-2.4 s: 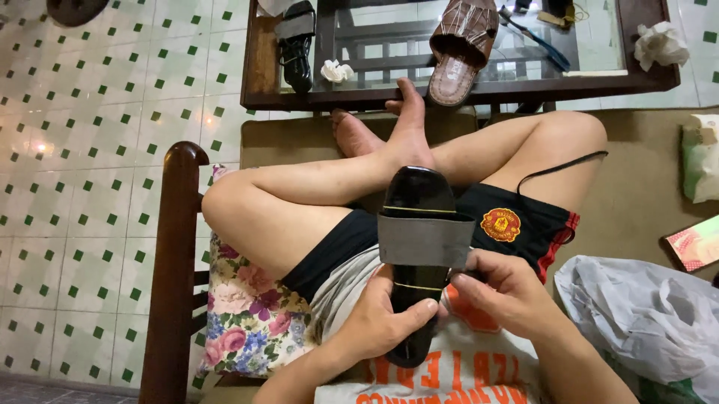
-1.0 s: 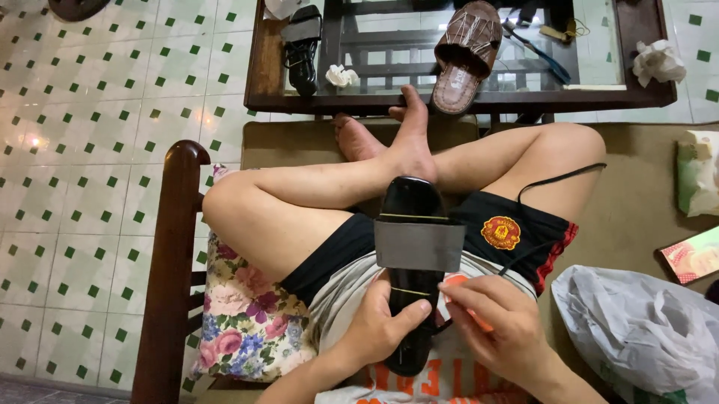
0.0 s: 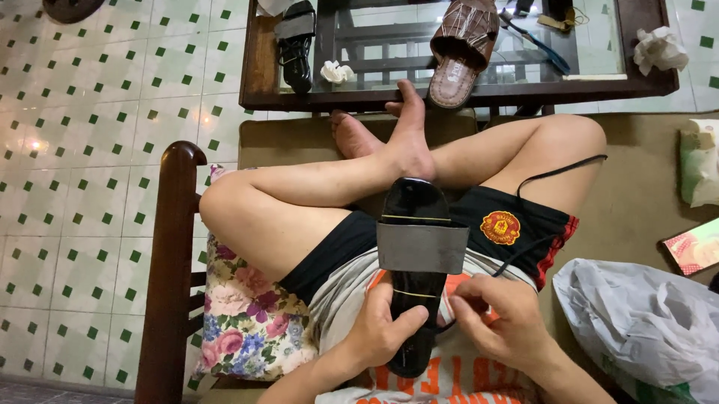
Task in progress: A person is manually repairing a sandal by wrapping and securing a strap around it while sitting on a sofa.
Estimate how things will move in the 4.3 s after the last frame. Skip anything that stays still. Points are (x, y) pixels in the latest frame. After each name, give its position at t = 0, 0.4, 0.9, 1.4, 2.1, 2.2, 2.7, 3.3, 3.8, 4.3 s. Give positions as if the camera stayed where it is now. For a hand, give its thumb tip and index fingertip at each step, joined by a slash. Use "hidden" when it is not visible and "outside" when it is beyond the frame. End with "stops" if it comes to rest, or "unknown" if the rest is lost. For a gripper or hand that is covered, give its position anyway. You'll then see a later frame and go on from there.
left hand: (425, 307)/(421, 309) (422, 311)/(420, 308) (429, 310)/(418, 307) (433, 314)/(422, 304) (423, 311)/(399, 313) (422, 311)/(403, 304) (412, 298)/(422, 291) (409, 297)/(414, 297) (431, 305)/(411, 309) (425, 308)/(418, 307)
right hand: (448, 300)/(454, 303) (430, 312)/(421, 292) (440, 304)/(422, 294) (440, 301)/(438, 314) (437, 311)/(422, 287) (436, 310)/(423, 287) (435, 308)/(423, 288) (431, 310)/(421, 300) (427, 309)/(422, 304) (432, 315)/(429, 310)

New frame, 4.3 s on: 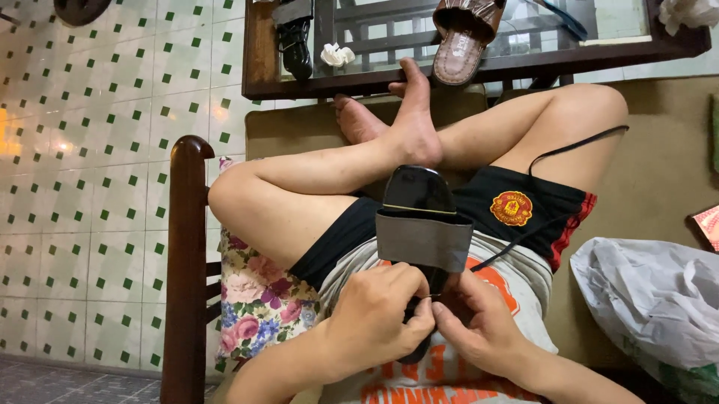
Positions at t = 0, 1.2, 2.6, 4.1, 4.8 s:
long black strap cord: (534, 191) (539, 197) (537, 191) (229, 282) (270, 343)
left hand: (424, 299)/(417, 298) (426, 290)/(415, 299) (419, 314)/(436, 281) outside (401, 289)/(366, 238)
right hand: (433, 305)/(431, 299) (443, 300)/(444, 298) (444, 301)/(451, 305) (449, 289)/(447, 288) (443, 286)/(436, 278)

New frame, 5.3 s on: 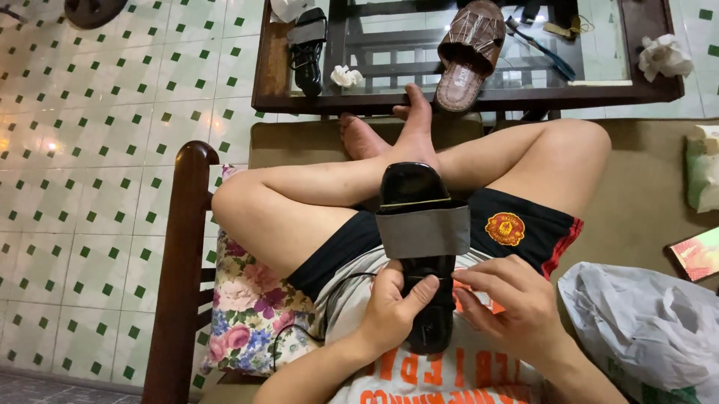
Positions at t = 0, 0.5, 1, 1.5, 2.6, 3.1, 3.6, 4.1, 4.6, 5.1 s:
black sandal with grey band: (425, 257) (426, 258) (435, 265) (436, 262) (438, 254) (445, 256) (447, 256) (446, 256) (451, 256) (454, 257)
long black strap cord: (320, 303) (322, 297) (329, 293) (329, 293) (334, 313) (336, 309) (341, 306) (387, 358) (345, 302) (387, 355)
left hand: (436, 278)/(421, 289) (437, 275)/(427, 295) (445, 283)/(442, 303) (442, 281)/(434, 290) (433, 322)/(422, 338) (446, 350)/(427, 352) (442, 329)/(426, 334) (446, 268)/(435, 287) (450, 304)/(440, 290) (452, 284)/(444, 287)
right hand: (456, 286)/(457, 277) (455, 279)/(458, 280) (478, 285)/(472, 292) (462, 287)/(472, 302) (452, 286)/(443, 249) (470, 301)/(453, 265) (457, 291)/(451, 250) (452, 292)/(453, 253) (452, 289)/(452, 256) (459, 289)/(456, 265)

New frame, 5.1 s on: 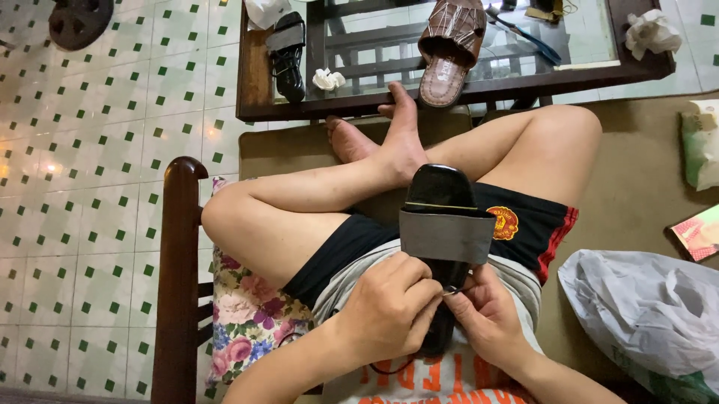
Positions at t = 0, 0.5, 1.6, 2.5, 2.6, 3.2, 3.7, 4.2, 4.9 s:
black sandal with grey band: (442, 263) (441, 265) (426, 269) (436, 257) (435, 258) (436, 265) stops
long black strap cord: (377, 369) (383, 362) (359, 328) (212, 357) (204, 359) (256, 325) (315, 311) (284, 316) (286, 311)
left hand: (438, 293)/(430, 296) (427, 288)/(453, 277) (380, 211)/(379, 218) unknown
right hand: (450, 294)/(447, 268) (450, 298)/(447, 266) (436, 298)/(431, 263) (444, 288)/(440, 246) (443, 290)/(439, 247) (445, 297)/(441, 257) (450, 304)/(443, 254) (446, 305)/(442, 261) (441, 300)/(444, 265)

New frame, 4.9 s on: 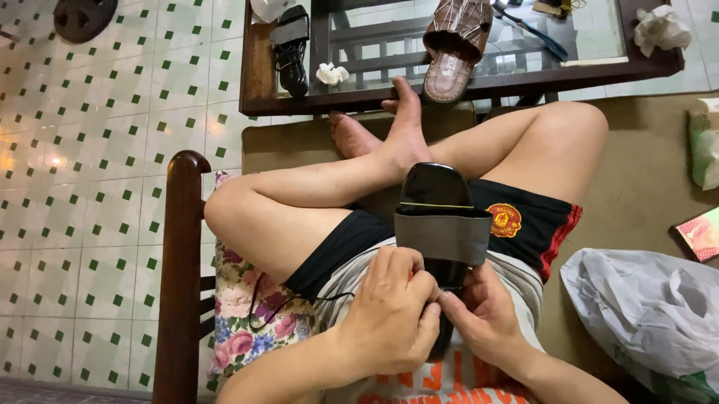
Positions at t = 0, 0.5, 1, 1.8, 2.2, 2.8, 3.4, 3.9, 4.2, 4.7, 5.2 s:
long black strap cord: (286, 303) (286, 304) (284, 305) (435, 295) (390, 304) (388, 296) (386, 291) (311, 340) (320, 336) (317, 334) (325, 329)
left hand: (435, 304)/(423, 295) (433, 302)/(433, 298) (428, 303)/(423, 306) (418, 303)/(431, 293) (377, 297)/(375, 283) unknown
right hand: (442, 294)/(445, 259) (446, 297)/(447, 265) (446, 302)/(448, 271) (437, 295)/(437, 268) (434, 291)/(437, 252) (440, 281)/(441, 245) (449, 298)/(440, 258) (480, 280)/(449, 255) (458, 290)/(452, 247) (440, 303)/(448, 253) (458, 288)/(443, 257)

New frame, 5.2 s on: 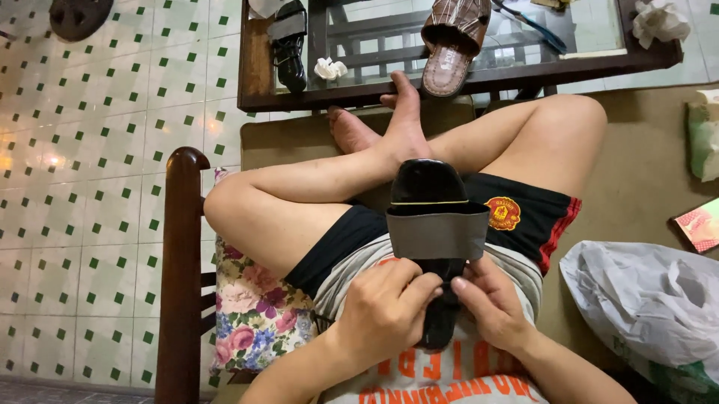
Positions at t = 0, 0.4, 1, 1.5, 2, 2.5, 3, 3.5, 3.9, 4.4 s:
left hand: (434, 285)/(435, 282) (440, 283)/(440, 278) (427, 278)/(434, 286) (427, 288)/(433, 298) (433, 295)/(439, 301) (416, 299)/(428, 297) (416, 298)/(428, 295) (417, 297)/(427, 294) (421, 288)/(430, 289) (418, 291)/(426, 292)
right hand: (457, 280)/(442, 251) (462, 290)/(438, 255) (445, 302)/(471, 266) (447, 300)/(448, 297) (451, 309)/(470, 312) (437, 312)/(463, 287) (455, 303)/(460, 285) (466, 305)/(465, 282) (442, 300)/(439, 272) (457, 298)/(446, 285)

